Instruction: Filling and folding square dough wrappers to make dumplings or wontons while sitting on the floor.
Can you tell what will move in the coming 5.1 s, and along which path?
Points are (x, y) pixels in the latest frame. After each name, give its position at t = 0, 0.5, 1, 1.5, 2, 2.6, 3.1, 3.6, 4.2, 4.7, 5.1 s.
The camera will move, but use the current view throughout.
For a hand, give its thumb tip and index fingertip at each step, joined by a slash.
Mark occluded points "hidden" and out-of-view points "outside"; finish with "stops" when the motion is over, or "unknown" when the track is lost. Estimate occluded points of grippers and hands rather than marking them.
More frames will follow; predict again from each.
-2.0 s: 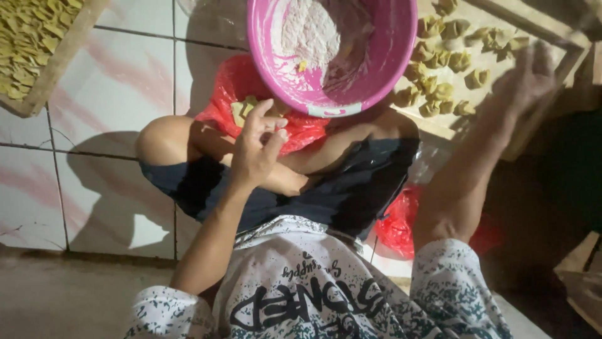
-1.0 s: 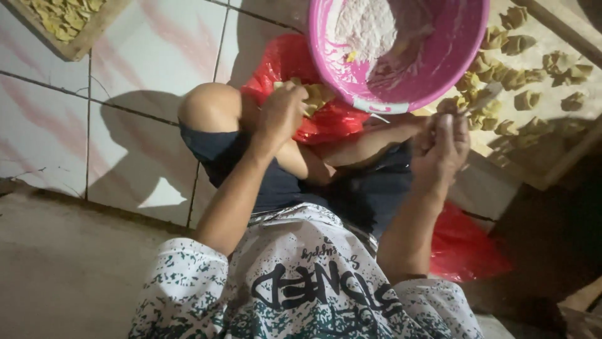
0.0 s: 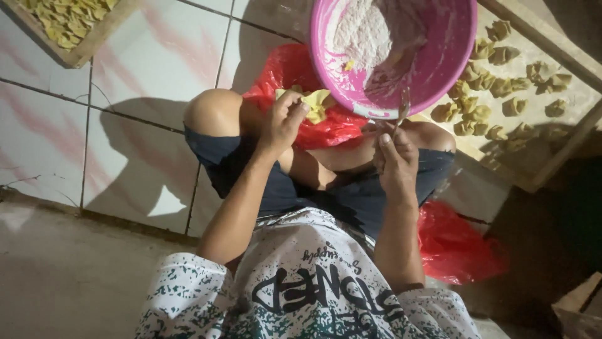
metal fork: (403, 109) (357, 107) (414, 56) (385, 72) (365, 83) (347, 85) (355, 76) (367, 102) (338, 78) (356, 69) (345, 103)
yellow wonton wrapper with filling: (315, 103) (321, 104) (317, 124) (322, 110) (318, 109) (325, 103) (315, 89) (303, 81) (311, 78) (309, 79) (327, 82)
left hand: (310, 104)/(310, 104) (316, 118)/(316, 91) (315, 126)/(311, 109) (325, 107)/(326, 102) (320, 102)/(320, 98) (322, 86)/(319, 86) (302, 72)/(314, 69) (280, 64)/(296, 62) (294, 62)/(306, 61) (292, 62)/(304, 62) (305, 63)/(314, 62)
right hand: (383, 131)/(376, 124) (339, 125)/(347, 113) (399, 81)/(400, 88) (375, 60)/(362, 41) (367, 95)/(374, 95) (354, 97)/(345, 94) (366, 102)/(358, 89) (370, 120)/(362, 105) (339, 88)/(329, 83) (370, 97)/(359, 79) (360, 128)/(355, 114)

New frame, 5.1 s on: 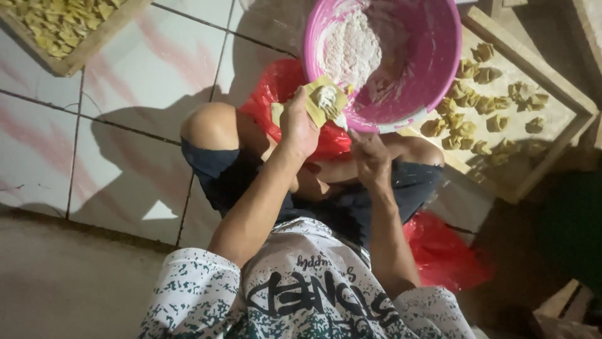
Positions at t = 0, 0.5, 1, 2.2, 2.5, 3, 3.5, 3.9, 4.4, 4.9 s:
metal fork: (340, 121) (376, 126) (423, 137) (383, 151) (410, 146) (463, 137) (392, 137) (364, 118) (375, 121) (367, 125)
yellow wonton wrapper with filling: (324, 101) (340, 133) (359, 146) (378, 161) hidden hidden hidden hidden hidden hidden
creased yellow dough wrapper: hidden hidden hidden hidden hidden (279, 113) (315, 130) (328, 142) (322, 142) (335, 142)
left hand: (302, 82)/(311, 81) (332, 111)/(329, 115) (354, 165)/(358, 142) (372, 163)/(374, 142) (330, 117)/(329, 94) (315, 132)/(313, 122) (298, 113)/(298, 120) (323, 141)/(321, 138) (330, 140)/(330, 136) (351, 147)/(341, 147)
right hand: (354, 145)/(350, 132) (354, 140)/(359, 130) (373, 154)/(383, 140) (367, 169)/(380, 164) (442, 138)/(453, 139) (429, 153)/(435, 141) (371, 151)/(370, 139) (344, 147)/(345, 144) (352, 148)/(353, 140) (355, 149)/(348, 159)

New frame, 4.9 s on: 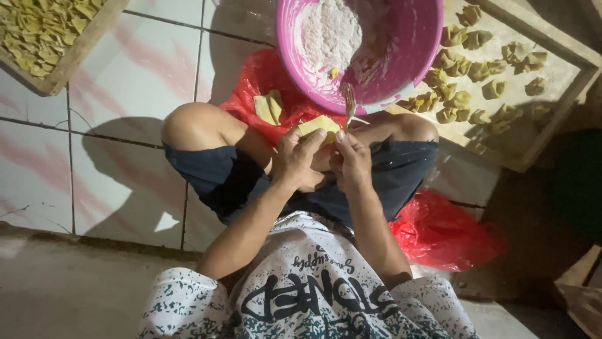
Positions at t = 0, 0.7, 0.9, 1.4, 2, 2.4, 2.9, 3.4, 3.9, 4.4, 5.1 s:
metal fork: (349, 105) (371, 109) (370, 109) (364, 115) (362, 110) (375, 108) (391, 105) (375, 122) (356, 109) (355, 114) (356, 109)
creased yellow dough wrapper: (320, 128) (339, 130) (332, 130) (333, 139) (335, 140) (348, 101) (353, 37) stops
stack of yellow dough wrappers: (268, 107) (268, 107) (268, 107) (268, 107) (270, 95) (274, 102) (275, 101) (281, 104) (319, 131) (314, 147) (318, 140)
left hand: (332, 130)/(325, 131) (323, 121)/(328, 128) (329, 132)/(324, 138) (316, 134)/(313, 126) (274, 108)/(272, 102) (271, 109)/(271, 104) (276, 109)/(270, 99) (280, 98)/(272, 85) (315, 146)/(301, 129) (311, 152)/(307, 144) (310, 147)/(313, 143)
right hand: (340, 133)/(334, 144) (340, 136)/(343, 131) (342, 137)/(343, 137) (338, 140)/(339, 142) (341, 138)/(341, 138) (348, 96)/(355, 102) (364, 127)/(366, 117) (351, 142)/(347, 142) (319, 140)/(327, 137) (325, 148)/(326, 150) (328, 142)/(327, 140)

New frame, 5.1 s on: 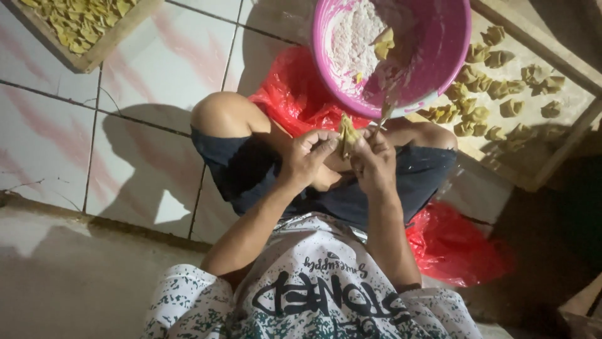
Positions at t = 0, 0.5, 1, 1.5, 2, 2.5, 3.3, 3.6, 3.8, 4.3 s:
metal fork: (388, 107) (394, 104) (387, 107) (416, 111) (401, 112) (410, 113) (406, 112) (402, 110) (419, 110) (411, 109)
stack of yellow dough wrappers: (347, 135) (354, 131) (349, 131) (364, 132) (356, 123) (357, 132) (358, 128) (356, 124) (358, 131) (354, 131)
square yellow dough wrapper: hidden hidden hidden (315, 117) (309, 92) stops
square yellow dough wrapper: hidden hidden hidden hidden hidden (333, 114) (293, 88) stops
left hand: (338, 142)/(341, 138) (353, 140)/(350, 143) (348, 146)/(350, 145) (292, 105)/(296, 109) (358, 141)/(354, 130) (319, 116)/(317, 117) (351, 137)/(349, 131) (351, 139)/(351, 135) (330, 124)/(333, 122) (324, 124)/(318, 109)
right hand: (357, 137)/(356, 136) (365, 133)/(364, 133) (354, 141)/(359, 138) (384, 141)/(381, 139) (367, 135)/(363, 133) (376, 138)/(368, 134) (369, 136)/(366, 129) (360, 138)/(362, 131) (377, 136)/(377, 133) (364, 133)/(372, 120)

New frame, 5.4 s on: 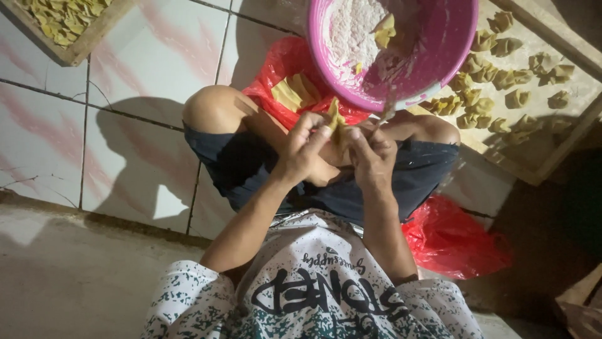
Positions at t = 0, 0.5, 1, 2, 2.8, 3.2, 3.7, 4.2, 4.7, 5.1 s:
metal fork: (388, 109) (371, 121) (407, 119) (380, 108) (386, 102) (381, 99) (390, 108) (417, 118) (405, 107) (424, 110)
stack of yellow dough wrappers: (335, 118) (335, 123) (347, 130) (329, 124) (338, 121) (336, 123) (339, 126) (368, 132) (351, 136) (368, 137)
left hand: (328, 130)/(330, 127) (336, 135)/(337, 132) (320, 123)/(320, 121) (305, 110)/(293, 114) (340, 138)/(340, 129) (338, 132)/(337, 129) (323, 126)/(325, 125) (316, 116)/(308, 101) (334, 128)/(336, 126) (285, 97)/(284, 98)
right hand: (351, 129)/(349, 137) (337, 131)/(337, 136) (372, 132)/(370, 137) (351, 130)/(344, 122) (348, 128)/(348, 128) (345, 130)/(344, 131) (353, 128)/(354, 129) (379, 130)/(381, 130) (371, 133)/(366, 137) (389, 132)/(382, 135)

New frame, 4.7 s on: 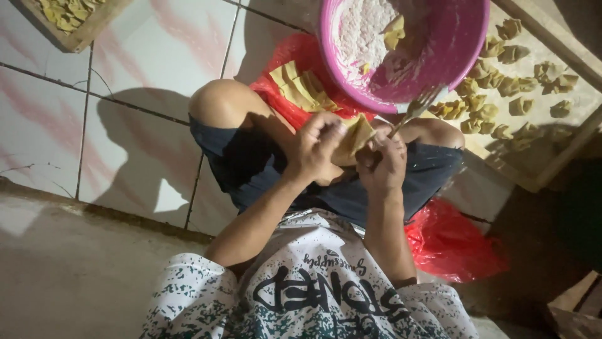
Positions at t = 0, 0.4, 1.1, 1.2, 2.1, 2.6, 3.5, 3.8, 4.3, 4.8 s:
metal fork: (416, 107) (435, 112) (411, 110) (412, 111) (395, 114) (404, 115) (417, 111) (443, 115) (441, 113) (349, 116)
stack of yellow dough wrappers: (359, 135) (377, 137) (354, 133) (354, 135) (354, 122) (353, 139) (348, 132) (346, 124) (345, 123) (321, 135)
left hand: (344, 126)/(344, 124) (295, 92)/(294, 94) (356, 136)/(349, 131) (359, 137)/(350, 132) (351, 136)/(346, 122) (342, 132)/(347, 117) (321, 112)/(322, 118) (309, 104)/(311, 110) (327, 118)/(318, 111) (341, 128)/(337, 126)
right hand: (380, 133)/(375, 136) (398, 132)/(392, 135) (369, 131)/(366, 127) (370, 131)/(369, 127) (355, 136)/(359, 136) (364, 136)/(369, 140) (385, 127)/(382, 130) (409, 130)/(408, 128) (418, 119)/(416, 124) (328, 141)/(335, 105)

